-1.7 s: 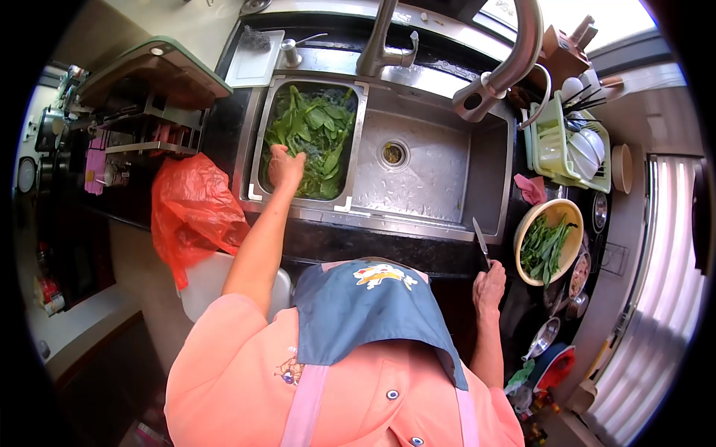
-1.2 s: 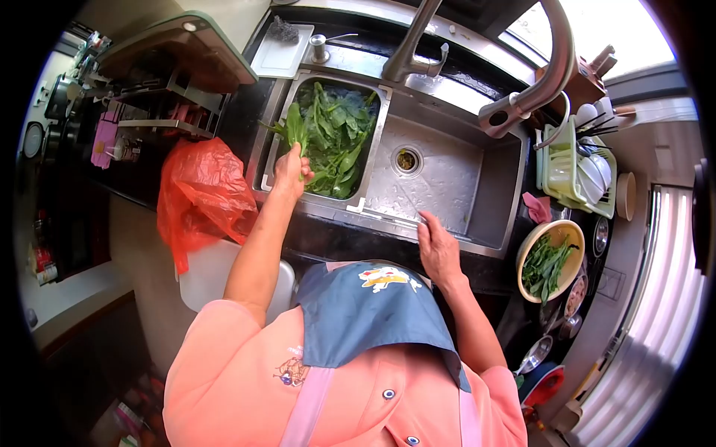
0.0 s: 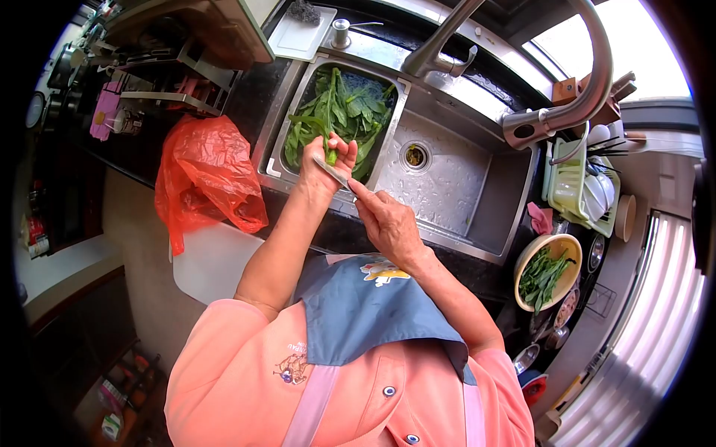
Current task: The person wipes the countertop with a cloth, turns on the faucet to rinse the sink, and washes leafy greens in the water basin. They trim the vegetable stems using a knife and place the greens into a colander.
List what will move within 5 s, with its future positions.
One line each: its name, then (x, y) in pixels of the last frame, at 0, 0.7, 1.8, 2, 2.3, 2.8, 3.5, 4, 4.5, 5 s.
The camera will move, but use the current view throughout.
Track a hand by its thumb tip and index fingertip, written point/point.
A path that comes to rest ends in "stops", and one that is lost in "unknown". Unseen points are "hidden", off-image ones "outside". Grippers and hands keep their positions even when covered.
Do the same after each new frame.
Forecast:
small kitchen knife: (339, 177) (352, 173) (332, 89) (339, 76) (371, 113) (368, 145) (342, 172) (349, 165) (349, 141) (354, 138)
bunch of leafy greens: (324, 139) (320, 141) (313, 136) (305, 142) (337, 149) (335, 130) (333, 124) (333, 136) (293, 149) (288, 161)
left hand: (324, 135)/(331, 134) (319, 140)/(335, 137) (325, 127)/(331, 129) (319, 132)/(326, 135) (343, 139)/(361, 145) (332, 115)/(348, 118) (321, 114)/(339, 119) (321, 126)/(340, 128) (312, 144)/(316, 144) (304, 156)/(310, 156)
right hand: (360, 207)/(352, 180) (353, 184)/(354, 169) (331, 97)/(338, 87) (345, 91)/(350, 82) (370, 128)/(378, 131) (368, 171)/(370, 155) (359, 203)/(352, 176) (351, 182)/(355, 156) (372, 139)/(369, 137) (373, 133)/(376, 134)

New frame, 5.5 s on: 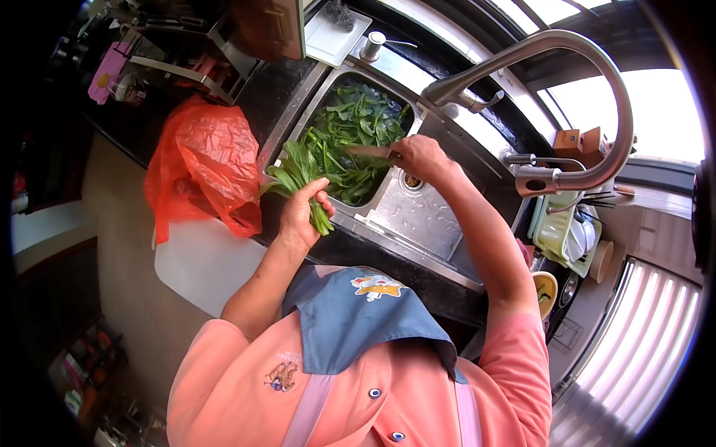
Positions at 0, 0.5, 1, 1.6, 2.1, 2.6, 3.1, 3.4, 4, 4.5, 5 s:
small kitchen knife: (374, 152) (390, 142) (371, 166) (359, 179) (360, 180) (359, 184) (360, 165) (404, 225) (442, 278) (413, 200) (455, 240)
bunch of leafy greens: (302, 179) (344, 162) (350, 156) (339, 140) (345, 140) (345, 143) (351, 151) (346, 129) (385, 138) (386, 182) (385, 146)
left hand: (322, 179)/(322, 184) (362, 151)/(370, 154) (357, 145)/(367, 144) (336, 127)/(350, 129) (343, 130)/(357, 130) (346, 133)/(354, 136) (349, 144)/(361, 142) (351, 148)/(343, 146) (354, 150)/(347, 151) (384, 174)/(389, 181) (351, 127)/(386, 144)
right hand: (398, 157)/(400, 157) (378, 162)/(376, 166) (368, 185)/(373, 167) (371, 210)/(368, 183) (371, 211)/(368, 186) (364, 196)/(365, 188) (368, 187)/(356, 201) (400, 238)/(390, 242) (432, 285)/(440, 274) (405, 209)/(408, 198) (368, 186)/(372, 167)

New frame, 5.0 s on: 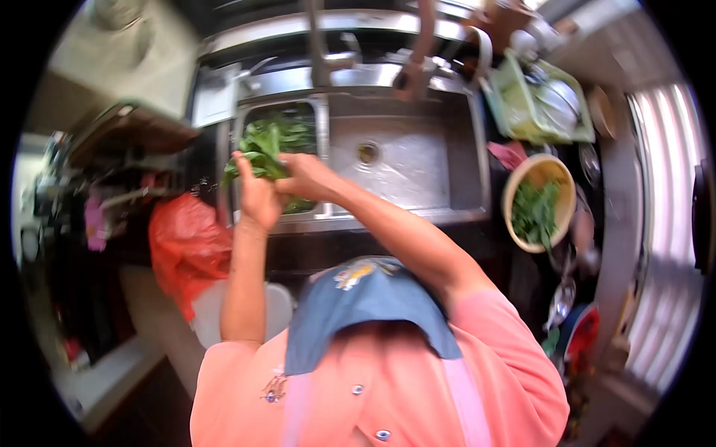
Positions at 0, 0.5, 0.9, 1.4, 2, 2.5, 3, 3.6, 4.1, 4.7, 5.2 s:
small kitchen knife: (388, 184) (455, 193) (423, 205) (334, 205) (503, 194) (573, 191) (560, 186) (377, 206) (372, 192) (355, 195) (359, 196)
bunch of leafy greens: (264, 154) (412, 186) (392, 194) (321, 211) (370, 188) (540, 195) (532, 199) stops
left hand: (238, 158)/(279, 149) (262, 178)/(256, 177) (337, 123)/(355, 129) (320, 186)/(352, 199) (361, 157)/(391, 169) (392, 170)/(393, 169) (276, 185)/(275, 182) (302, 171)/(296, 170) (287, 110)/(283, 112) (275, 144)/(277, 151) (284, 150)/(274, 131)
right hand: (281, 189)/(281, 173) (428, 218)/(426, 199) (444, 212)/(427, 182) (362, 177)/(326, 163) (367, 194)/(383, 161) (540, 191)/(554, 188) (541, 189)/(565, 191) (387, 224)/(394, 212) (382, 209)/(387, 199) (367, 213)/(370, 203) (371, 212)/(374, 203)

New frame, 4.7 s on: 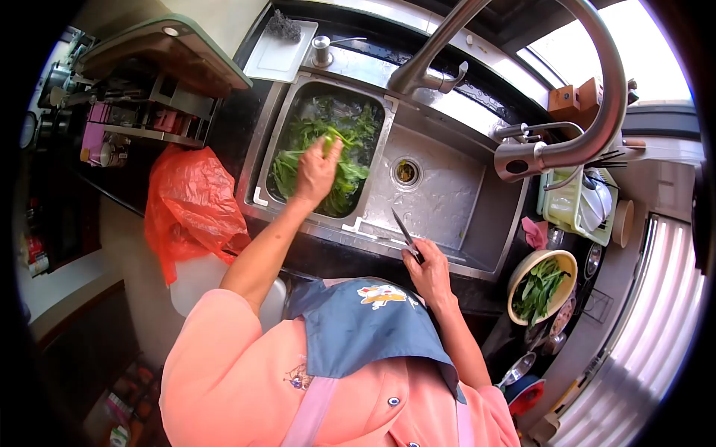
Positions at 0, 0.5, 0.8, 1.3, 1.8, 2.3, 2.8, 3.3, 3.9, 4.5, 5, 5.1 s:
small kitchen knife: (407, 237) (411, 239) (416, 220) (339, 239) (326, 257) stops
bunch of leafy greens: hidden hidden hidden hidden (333, 178) (361, 145) (335, 152) (371, 148) (322, 166) (351, 137) (381, 162) (383, 163)
left hand: (338, 140)/(334, 146) (334, 141)/(330, 115) (330, 144)/(322, 135) (291, 162)/(288, 141) (304, 160)/(306, 146) (309, 167)/(308, 159) (308, 169)/(301, 158) (286, 153)/(301, 153) (281, 135)/(315, 145) (316, 172)/(307, 154) (330, 222)/(328, 193) (327, 216)/(331, 195)
right hand: (406, 253)/(412, 243) (410, 254)/(416, 245) (409, 233)/(412, 228) (351, 257)/(350, 235) (337, 219)/(340, 202) (368, 134)/(362, 136) (327, 139)/(335, 128) (380, 112)/(373, 119) (306, 157)/(310, 154) (358, 114)/(356, 117) (390, 131)/(389, 138) (394, 132)/(391, 140)

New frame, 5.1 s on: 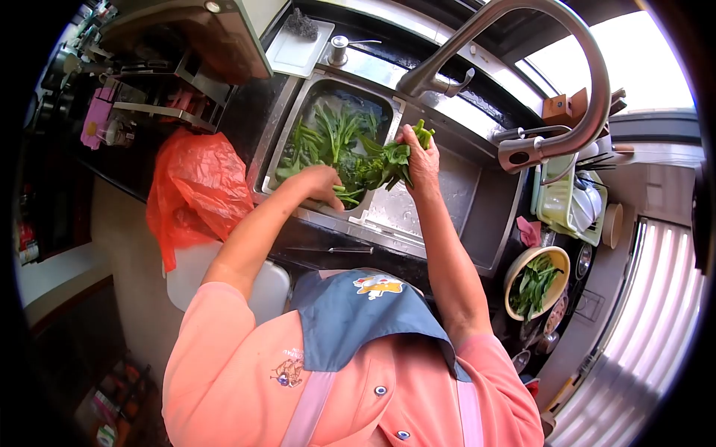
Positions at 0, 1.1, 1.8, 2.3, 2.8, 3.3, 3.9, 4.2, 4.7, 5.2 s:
bunch of leafy greens: (396, 154) (370, 159) (354, 175) (373, 160) (351, 171) (438, 191) (542, 285) (537, 281) stops
bunch of thick-stemmed greens: hidden (322, 153) (322, 170) (315, 176) (312, 172) (319, 169) (311, 174) (290, 164) (303, 171) (289, 181)
left hand: (335, 208)/(338, 188) (335, 156)/(338, 151) (336, 167)/(338, 153) (330, 158)/(334, 152) (335, 155)/(336, 149) (320, 146)/(325, 143) (310, 145)/(312, 141) (290, 134)/(294, 129) (307, 131)/(306, 132) (295, 149)/(293, 145)
right hand: (408, 126)/(404, 134) (368, 138)/(367, 137) (337, 157)/(343, 154) (383, 135)/(382, 135) (338, 151)/(339, 146) (449, 162)/(443, 162) (553, 266)/(563, 273) (559, 271)/(566, 273) (484, 196)/(488, 185) (357, 130)/(354, 127)

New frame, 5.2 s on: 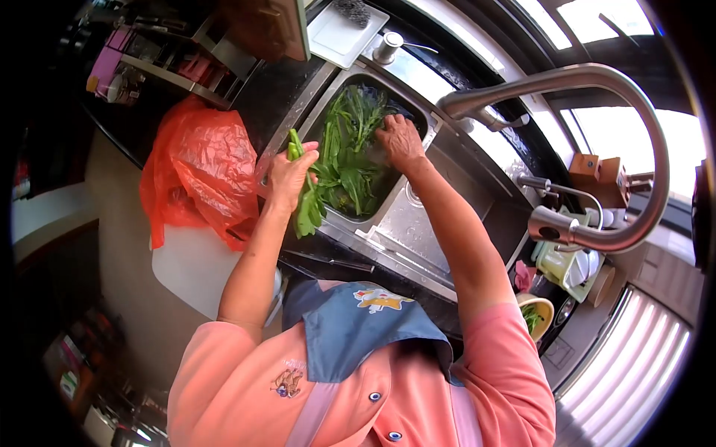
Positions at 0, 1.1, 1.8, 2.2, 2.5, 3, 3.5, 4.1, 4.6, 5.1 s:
small kitchen knife: (332, 261) (332, 261) (332, 261) (332, 261) (332, 261) (335, 258) (339, 258) (365, 245) (417, 271) (390, 229)
bunch of thick-stemmed greens: (303, 184) (352, 160) (382, 152) (348, 176) (347, 167) (344, 160) (345, 161) (345, 147) stops
left hand: (317, 151)/(315, 144) (344, 130)/(355, 128) (344, 151)/(358, 187) (338, 143)/(350, 150) (343, 139)/(351, 147) (339, 142)/(349, 142) (335, 141)/(347, 140) (326, 138)/(347, 128) (326, 146)/(348, 131) (320, 139)/(348, 129)
right hand: (386, 140)/(383, 135) (354, 143)/(357, 137) (363, 145)/(374, 141) (355, 226)/(380, 182) (370, 290)/(374, 273) (366, 280)/(369, 271) (359, 272)/(361, 262) (386, 269)/(387, 265) (427, 289)/(406, 289) (397, 278)/(394, 250)

